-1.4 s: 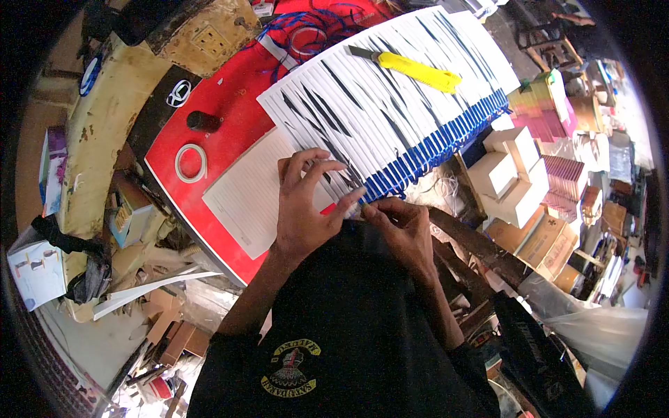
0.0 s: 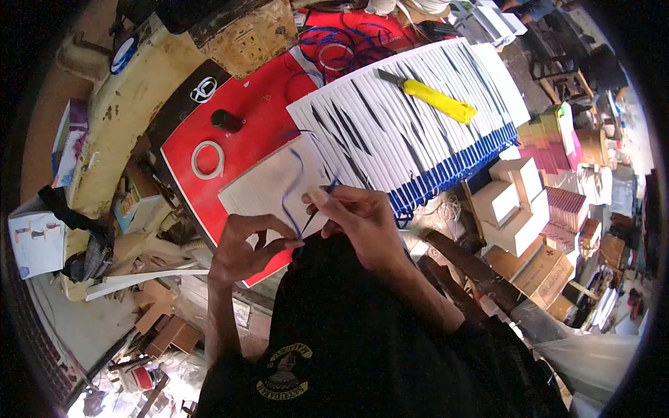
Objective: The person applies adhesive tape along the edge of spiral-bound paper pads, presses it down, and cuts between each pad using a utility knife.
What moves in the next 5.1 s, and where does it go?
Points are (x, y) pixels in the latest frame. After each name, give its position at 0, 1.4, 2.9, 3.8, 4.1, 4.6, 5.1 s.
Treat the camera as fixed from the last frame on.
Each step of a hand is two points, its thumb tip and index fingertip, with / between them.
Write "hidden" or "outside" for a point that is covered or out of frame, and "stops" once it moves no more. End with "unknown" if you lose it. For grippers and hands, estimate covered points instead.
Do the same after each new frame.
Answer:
short blue ribbon: (293, 193) (367, 223) hidden hidden hidden hidden hidden
short blue ribbon: hidden hidden (337, 238) (364, 226) (361, 223) hidden hidden
left hand: (294, 241)/(292, 234) (349, 196)/(353, 187) (330, 250)/(329, 239) (358, 224)/(356, 214) (347, 207)/(352, 197) (346, 202)/(343, 186) (294, 85)/(284, 79)
right hand: (317, 200)/(306, 202) (377, 233)/(375, 234) (338, 263)/(341, 254) (369, 240)/(369, 237) (367, 233)/(366, 235) (368, 234)/(367, 239) (401, 236)/(402, 231)

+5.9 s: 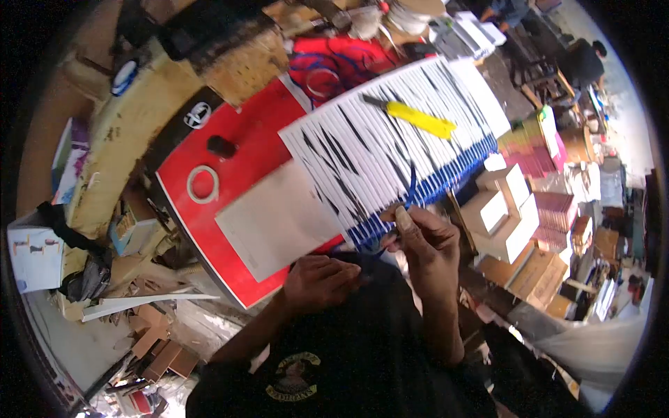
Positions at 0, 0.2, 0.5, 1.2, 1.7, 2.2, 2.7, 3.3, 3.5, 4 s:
clear drinking glass: hidden hidden hidden hidden hidden hidden hidden (49, 315) (52, 306) (54, 297)
short blue ribbon: (409, 193) (373, 267) (349, 263) (346, 244) (349, 240) hidden hidden hidden hidden hidden
left hand: (353, 275)/(350, 269) (364, 288)/(362, 271) (355, 266)/(356, 261) (333, 229)/(336, 218) (349, 237)/(340, 217) (318, 222)/(308, 206) (33, 184)/(26, 185) (45, 308)/(46, 327) (54, 298)/(46, 316) (50, 286)/(50, 296)
right hand: (404, 211)/(390, 212) (386, 280)/(385, 274) (371, 291)/(368, 281) (355, 252)/(355, 252) (352, 250)/(353, 249) (385, 260)/(385, 244) (386, 246)/(390, 243) (305, 259)/(312, 252) (278, 263)/(287, 256) (289, 265)/(300, 257)

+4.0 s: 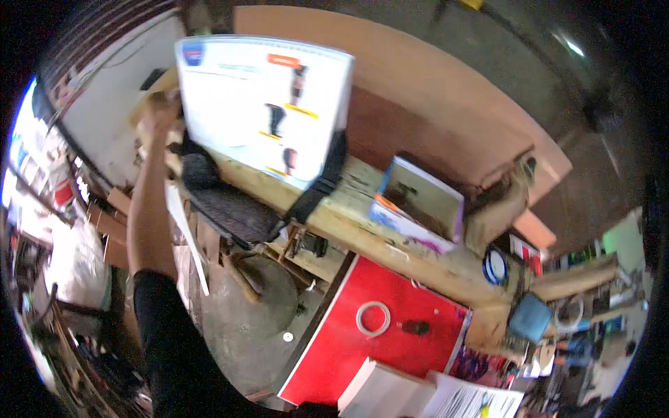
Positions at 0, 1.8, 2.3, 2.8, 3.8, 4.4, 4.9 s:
white tape roll: (372, 319) (372, 319) (372, 319) (372, 319) (374, 316) (427, 395) outside

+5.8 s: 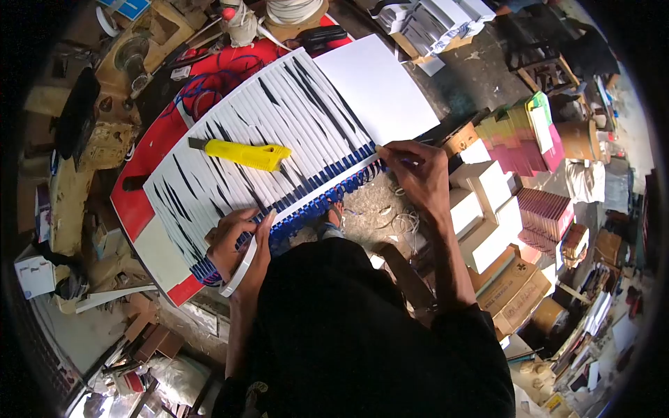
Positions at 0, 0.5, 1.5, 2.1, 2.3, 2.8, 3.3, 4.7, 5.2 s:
yellow utility knife: (240, 153) (240, 153) (240, 153) (240, 153) (240, 153) (240, 153) (240, 153) (233, 146) (209, 299)
white tape roll: (239, 268) (248, 270) (257, 273) (165, 301) (173, 303) (178, 299) (179, 298) (189, 277) (178, 287)
left hand: (267, 220)/(255, 229) (271, 219)/(261, 231) (274, 223)/(265, 233) (187, 278)/(183, 277) (191, 280)/(187, 279) (196, 278)/(192, 278) (194, 280)/(192, 279) (207, 276)/(203, 271) (193, 284)/(193, 280)
right hand: (385, 153)/(386, 148) (386, 154)/(389, 148) (340, 188)/(333, 178) (291, 214)/(288, 208) (290, 214)/(285, 210) (290, 214)/(285, 209) (257, 237)/(248, 235) (238, 165)/(238, 142) (206, 321)/(210, 301)

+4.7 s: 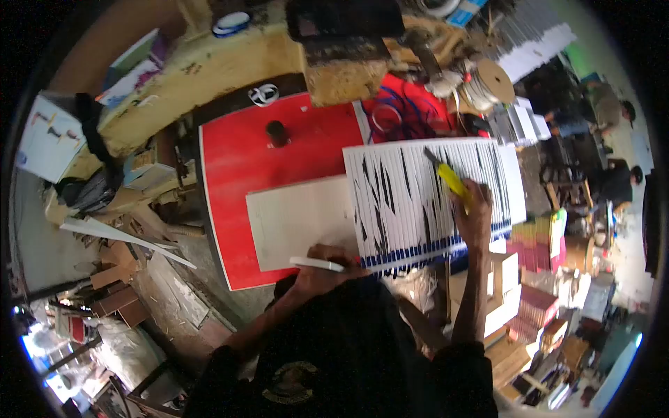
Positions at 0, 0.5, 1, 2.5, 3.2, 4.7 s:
yellow utility knife: (451, 178) (379, 293) (378, 308) (308, 224) stops
white tape roll: (317, 264) (307, 271) (285, 265) (233, 149) stops
dark metal cylinder: (277, 133) (277, 133) (277, 133) (429, 248) (389, 282) (516, 139)
left hand: (361, 271)/(353, 264) (351, 274)/(347, 270) (330, 257)/(327, 257) (411, 223)/(431, 195) (409, 226)/(428, 201) (414, 240)/(417, 203)
right hand: (454, 194)/(464, 180) (379, 314)/(389, 295) (374, 327)/(383, 312) (412, 258)/(447, 235) (377, 294)/(379, 272) (504, 141)/(524, 127)

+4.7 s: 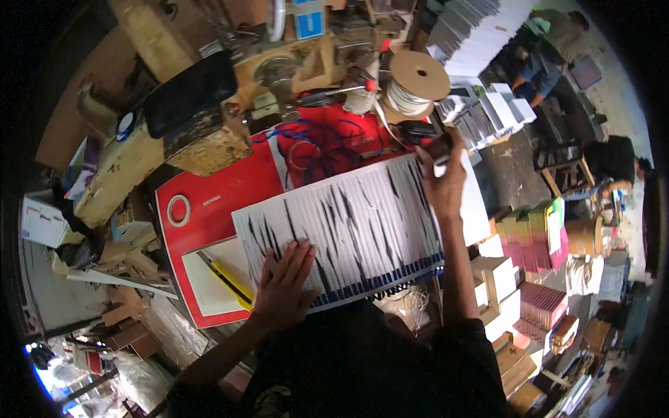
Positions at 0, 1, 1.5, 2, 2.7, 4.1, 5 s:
yellow utility knife: (227, 280) (227, 280) (227, 280) (222, 279) (239, 234) (235, 200) (243, 200)
dark metal cylinder: (440, 147) (212, 161) outside hidden hidden hidden hidden
white tape backing strip: hidden hidden hidden hidden (254, 195) (254, 195) (219, 212)
left hand: (315, 290)/(311, 253) (227, 267)/(207, 249) outside (233, 279)/(230, 292) (239, 235)/(226, 210) (240, 239)/(225, 208) (237, 230)/(236, 213)
right hand: (424, 154)/(449, 128) (216, 190)/(222, 141) (339, 1)/outside (258, 147)/(256, 138) (252, 242)/(240, 214) (226, 206)/(239, 203) (247, 202)/(242, 197)

